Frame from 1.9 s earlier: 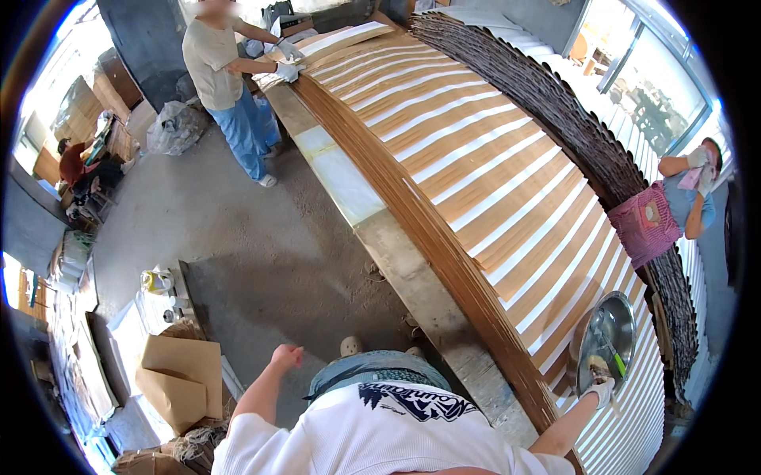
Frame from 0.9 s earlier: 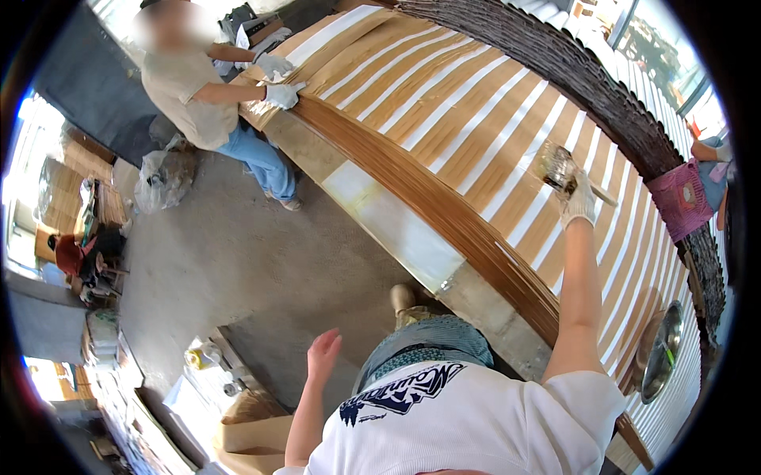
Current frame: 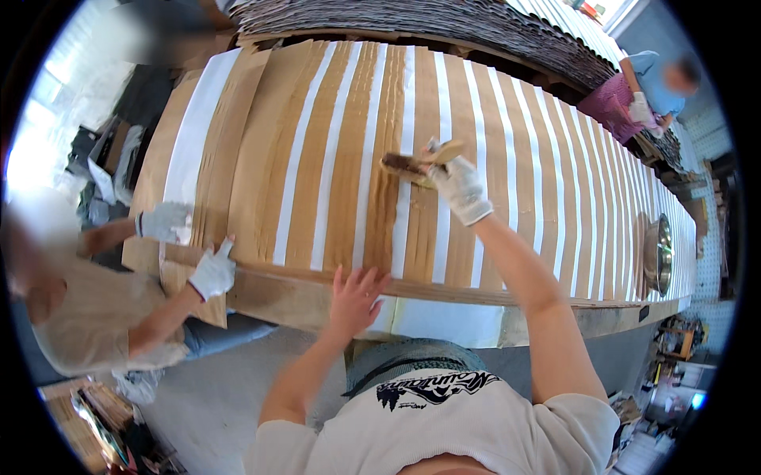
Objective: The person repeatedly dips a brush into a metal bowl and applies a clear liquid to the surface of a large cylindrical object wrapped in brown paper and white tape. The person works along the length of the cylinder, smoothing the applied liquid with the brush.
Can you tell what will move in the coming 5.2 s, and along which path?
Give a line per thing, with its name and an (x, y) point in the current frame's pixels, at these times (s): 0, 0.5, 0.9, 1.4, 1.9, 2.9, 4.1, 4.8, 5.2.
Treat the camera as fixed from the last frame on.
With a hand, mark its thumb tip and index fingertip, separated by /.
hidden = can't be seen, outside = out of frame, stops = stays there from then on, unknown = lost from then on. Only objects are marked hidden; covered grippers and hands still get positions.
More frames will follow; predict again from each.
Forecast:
wide wooden-handled brush: (416, 165) (417, 79) (411, 52) (416, 203) (387, 194) (459, 191) (447, 59) (470, 270) (411, 220)
left hand: (381, 300)/(388, 276) (371, 312)/(387, 295) (372, 320)/(383, 304) (365, 312)/(384, 288) (351, 299)/(344, 271) (366, 302)/(367, 275) (394, 329)/(409, 308) (401, 314)/(423, 282) (344, 280)/(332, 259)
right hand: (429, 167)/(433, 151) (423, 80)/(432, 67) (413, 51)/(423, 43) (432, 200)/(423, 191) (406, 210)/(399, 192) (459, 207)/(458, 197) (455, 60)/(459, 52) (488, 265)/(479, 253) (433, 233)/(425, 218)

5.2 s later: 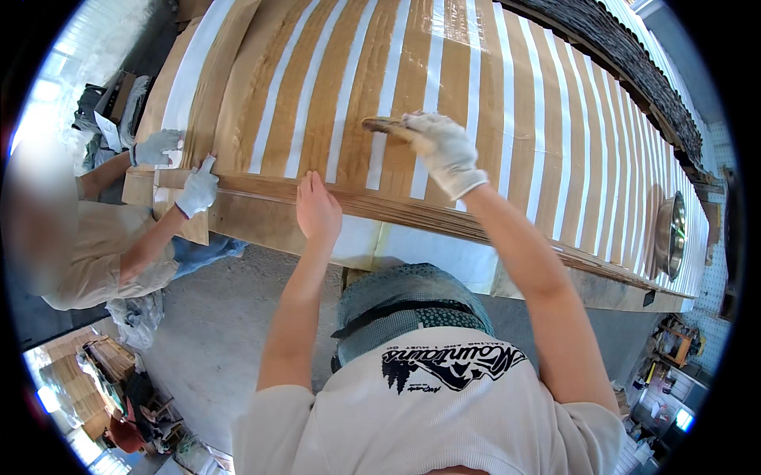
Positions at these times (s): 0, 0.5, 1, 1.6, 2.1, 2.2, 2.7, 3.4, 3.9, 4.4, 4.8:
wide wooden-handled brush: (392, 127) (353, 151) (417, 163) (460, 180) (467, 20) (465, 9) outside outside outside outside (460, 58)
left hand: (325, 195)/(314, 172) (319, 203)/(320, 178) (325, 192)/(317, 180) (368, 195)/(320, 188) (366, 212)/(313, 200) (366, 215)/(313, 204) (366, 211)/(319, 190) (374, 209)/(323, 193) (378, 208)/(328, 205) (373, 217)/(318, 200) (369, 209)/(319, 193)
right hand: (416, 142)/(408, 126) (379, 160)/(370, 149) (432, 169)/(424, 152) (474, 187)/(472, 171) (477, 27)/(487, 17) (473, 15)/(482, 5) outside outside outside outside (475, 64)/(464, 50)

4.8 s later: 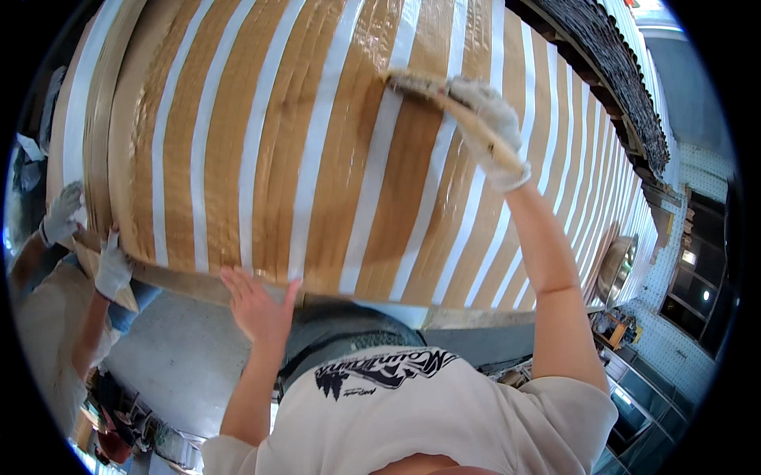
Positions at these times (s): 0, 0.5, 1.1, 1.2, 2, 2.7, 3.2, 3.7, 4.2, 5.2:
wide wooden-handled brush: (438, 95) (432, 238) (418, 289) (417, 290) (348, 271) outside (477, 5) (552, 67) outside (424, 16)
left hand: (295, 283)/(237, 267) (278, 280)/(238, 256) (252, 280)/(241, 248) (251, 281)/(241, 249) (223, 276)/(192, 258) (246, 285)/(209, 269) (235, 281)/(201, 263) (238, 282)/(201, 266) (244, 280)/(203, 265) (242, 273)/(205, 261)
right hand: (457, 108)/(447, 84) (441, 258)/(431, 241) (430, 300)/(431, 283) (431, 300)/(433, 282) (364, 283)/(360, 263) outside outside/(485, 1) (564, 59)/(569, 68) outside (415, 19)/(432, 15)

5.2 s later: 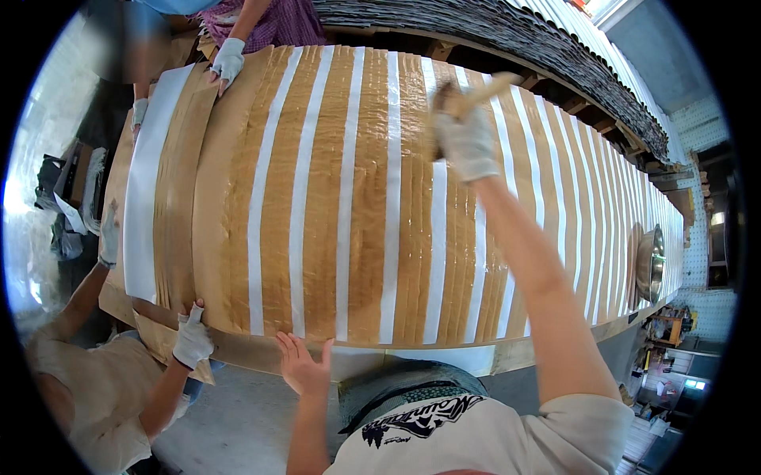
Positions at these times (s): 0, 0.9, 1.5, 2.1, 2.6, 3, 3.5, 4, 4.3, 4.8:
wide wooden-handled brush: (449, 113) (549, 215) (586, 291) (351, 189) (426, 227) (543, 263) (576, 293) (592, 287) (448, 249) (470, 260)
left hand: (329, 342)/(292, 333) (315, 334)/(277, 327) (323, 339)/(285, 324) (325, 355)/(302, 332) (321, 349)/(299, 334) (311, 339)/(292, 329) (307, 331)/(289, 319) (318, 336)/(298, 320) (326, 340)/(304, 323) (318, 345)/(300, 328)
right hand: (445, 117)/(454, 111) (547, 215)/(562, 207) (587, 287)/(597, 281) (345, 210)/(364, 175) (419, 236)/(439, 222) (539, 266)/(558, 253) (581, 289)/(594, 282) (593, 280)/(603, 272) (446, 257)/(462, 232) (468, 271)/(484, 254)

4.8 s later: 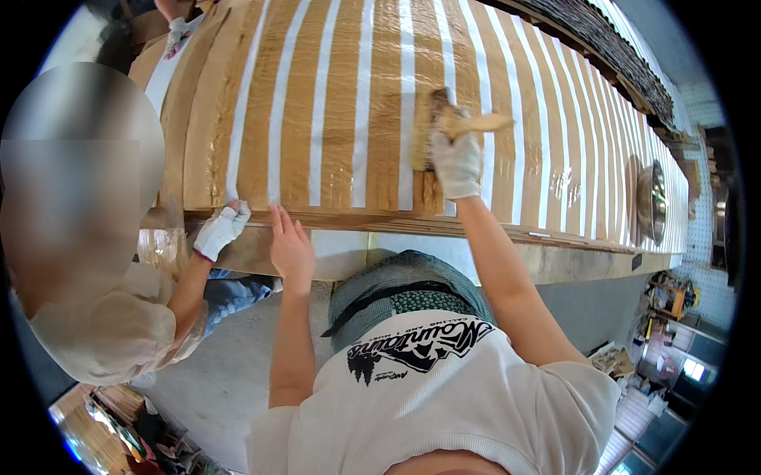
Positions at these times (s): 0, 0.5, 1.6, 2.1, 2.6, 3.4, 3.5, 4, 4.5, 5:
wide wooden-handled brush: (439, 126) (436, 129) (444, 151) (364, 202) (458, 177) (388, 85) (451, 64) (373, 39) outside (581, 127)
left hand: (297, 222)/(281, 206) (294, 224)/(280, 209) (290, 227)/(279, 205) (292, 226)/(279, 204) (294, 229)/(278, 205) (302, 220)/(288, 210) (303, 222)/(290, 211) (301, 229)/(287, 218) (300, 238)/(286, 229) (295, 225)/(282, 215)
right hand: (437, 134)/(453, 122) (426, 138)/(443, 121) (452, 163)/(451, 142) (388, 204)/(372, 188) (470, 198)/(463, 181) (387, 83)/(402, 94) (447, 59)/(456, 64) (380, 37)/(390, 44) outside/(479, 1) (586, 124)/(584, 127)

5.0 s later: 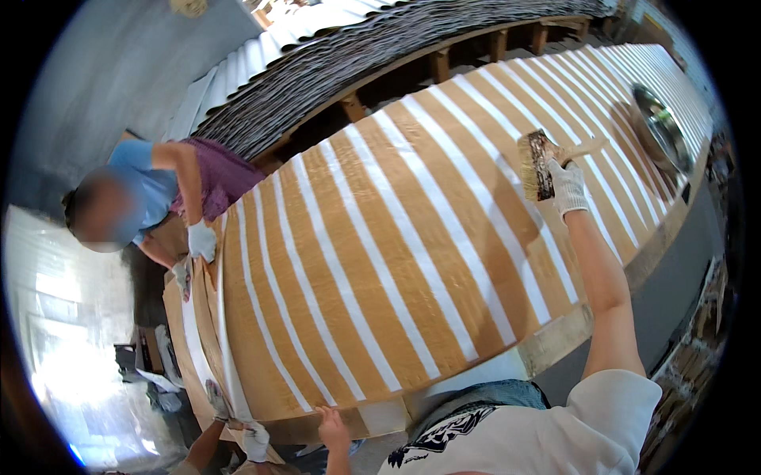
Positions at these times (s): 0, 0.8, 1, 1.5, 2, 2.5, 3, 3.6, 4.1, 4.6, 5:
wide wooden-handled brush: (545, 163) (663, 331) (664, 384) (674, 402) (700, 345) (723, 226) (663, 136) (656, 130) (653, 127) (597, 173) (542, 231)
left hand: (336, 413)/(326, 406) (421, 398)/(425, 397) (455, 383)/(454, 387) (536, 369)/(529, 377) (608, 339)/(606, 337) (652, 268)/(650, 268) (646, 314)/(642, 314) (654, 372)/(649, 375) (631, 401)/(626, 404) (590, 420)/(580, 423) (542, 412)/(528, 408)
right hand: (546, 157)/(548, 157) (675, 337)/(663, 335) (673, 389)/(662, 384) (681, 409)/(675, 399) (706, 349)/(699, 343) (728, 226)/(723, 223) (666, 137)/(664, 137) (657, 122)/(654, 121) (660, 115)/(659, 123) (602, 159)/(596, 162) (549, 218)/(540, 216)

